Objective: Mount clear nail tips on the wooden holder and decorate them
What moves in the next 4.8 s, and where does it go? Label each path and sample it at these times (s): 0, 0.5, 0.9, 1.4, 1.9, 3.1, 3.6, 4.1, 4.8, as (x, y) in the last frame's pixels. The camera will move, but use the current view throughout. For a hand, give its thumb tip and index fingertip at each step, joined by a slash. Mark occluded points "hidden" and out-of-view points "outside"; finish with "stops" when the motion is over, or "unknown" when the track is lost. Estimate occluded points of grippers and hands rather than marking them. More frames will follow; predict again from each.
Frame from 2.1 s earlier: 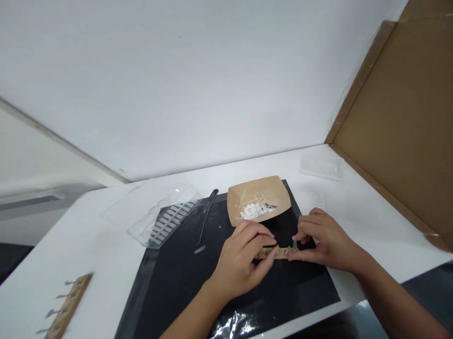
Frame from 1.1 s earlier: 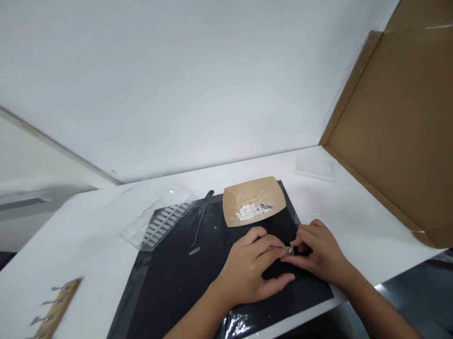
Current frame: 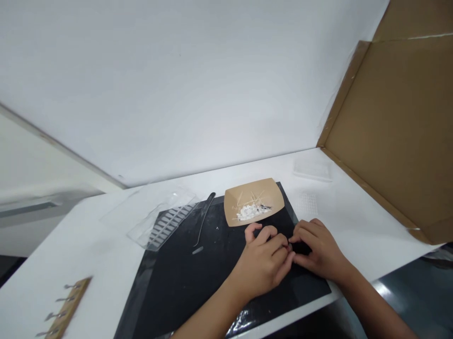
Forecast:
wooden nail tip holder: hidden hidden (278, 251) (271, 255) (271, 255) (263, 259) stops
left hand: (292, 252)/(289, 255) (283, 244)/(286, 250) (273, 236)/(276, 238) (239, 227)/(255, 213) (246, 234)/(264, 223) (186, 238)/(200, 221) (169, 279)/(178, 262) (188, 258)/(196, 254) (186, 256)/(191, 258)
right hand: (291, 248)/(293, 245) (287, 254)/(290, 254) (287, 254)/(290, 257) (286, 258)/(287, 250) (288, 257)/(288, 239) (284, 255)/(278, 239) (283, 253)/(278, 240) (283, 253)/(281, 243) (282, 254)/(281, 243)

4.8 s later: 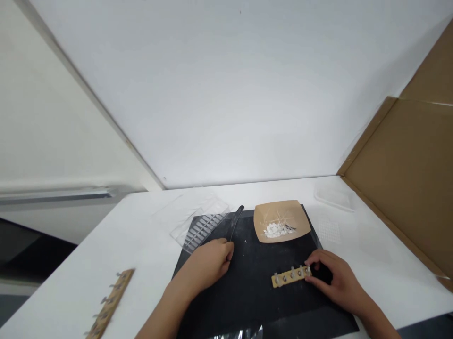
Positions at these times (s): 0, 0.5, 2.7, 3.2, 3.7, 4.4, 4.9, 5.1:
left hand: (221, 263)/(225, 265) (234, 261)/(236, 262) unknown
right hand: (309, 277)/(308, 265) (309, 276)/(308, 265) (309, 238)/(319, 247) (309, 237)/(319, 246) (309, 235)/(318, 245) stops

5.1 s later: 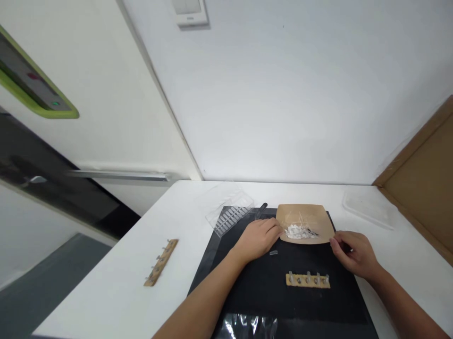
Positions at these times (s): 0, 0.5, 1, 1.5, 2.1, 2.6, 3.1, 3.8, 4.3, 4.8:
wooden nail tip holder: (308, 281) (308, 281) (308, 281) (308, 281) (308, 281) (308, 281) (308, 281) (307, 279) (304, 280) (298, 281)
small white adhesive dot: hidden hidden hidden hidden hidden hidden hidden (342, 242) (323, 257) (300, 276)
left hand: (281, 233)/(280, 232) (273, 230)/(289, 224) (276, 230)/(285, 226) (276, 229)/(285, 228) (274, 229)/(283, 227) (275, 230)/(284, 228) (291, 252)/(299, 251) (303, 293)/(304, 273) (302, 288)/(300, 277) (299, 283)/(298, 280)
right hand: (331, 241)/(339, 252) (367, 218)/(360, 210) (364, 228)/(361, 227) (364, 241)/(360, 238) (347, 250)/(348, 250) (349, 250)/(351, 255) unknown

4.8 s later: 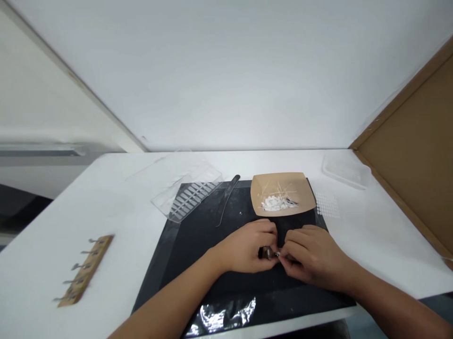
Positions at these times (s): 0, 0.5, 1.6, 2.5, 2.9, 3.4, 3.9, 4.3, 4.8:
wooden nail tip holder: (276, 254) (275, 253) (274, 254) (284, 254) (283, 254) (285, 253) (286, 254) (285, 256) (289, 260)
right hand: (284, 252)/(287, 257) (283, 253)/(285, 258) (281, 255)/(285, 258) (284, 258)/(289, 255) (285, 257)/(289, 253) (286, 258)/(289, 253) (285, 257)/(288, 251) (285, 261)/(286, 253) (283, 262)/(284, 248)

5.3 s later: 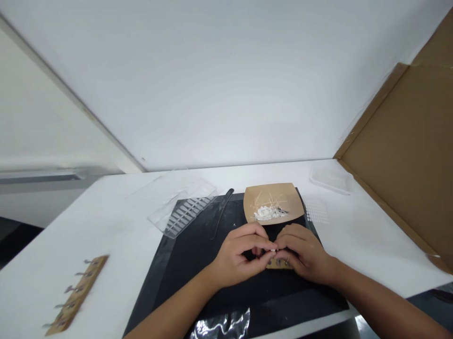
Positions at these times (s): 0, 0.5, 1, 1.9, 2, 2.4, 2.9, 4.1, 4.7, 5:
left hand: (272, 252)/(277, 249) (271, 249)/(275, 247) (271, 246)/(275, 244) (271, 248)/(277, 250) (271, 250)/(276, 252) (273, 254)/(276, 260) (270, 247)/(277, 247) (268, 243)/(268, 250) (266, 243)/(263, 248) (265, 245)/(262, 249)
right hand: (274, 254)/(275, 255) (274, 252)/(278, 252) (273, 249)/(277, 250) (276, 253)/(279, 262) (276, 253)/(279, 263) (276, 256)/(281, 269) (277, 246)/(280, 260) (272, 249)/(275, 251) stops

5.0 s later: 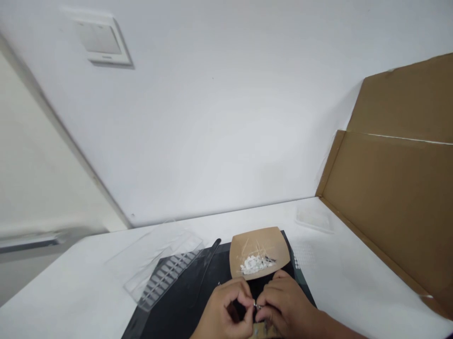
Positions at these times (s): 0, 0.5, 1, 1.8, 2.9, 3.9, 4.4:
small metal nail stand peg: (257, 307) (255, 309) (255, 312) (254, 319) (261, 309) (263, 307) (265, 302)
left hand: (251, 307)/(247, 312) (248, 312)/(244, 315) (253, 322)/(244, 312) (258, 326)/(249, 321) (257, 305)/(261, 310) (262, 311)/(259, 313) (259, 305)/(261, 307)
right hand: (254, 315)/(261, 317) (250, 317)/(258, 318) (250, 320)/(258, 322) (258, 313)/(259, 330) (262, 298)/(262, 316) (261, 308)/(264, 310) (261, 309)/(264, 314)

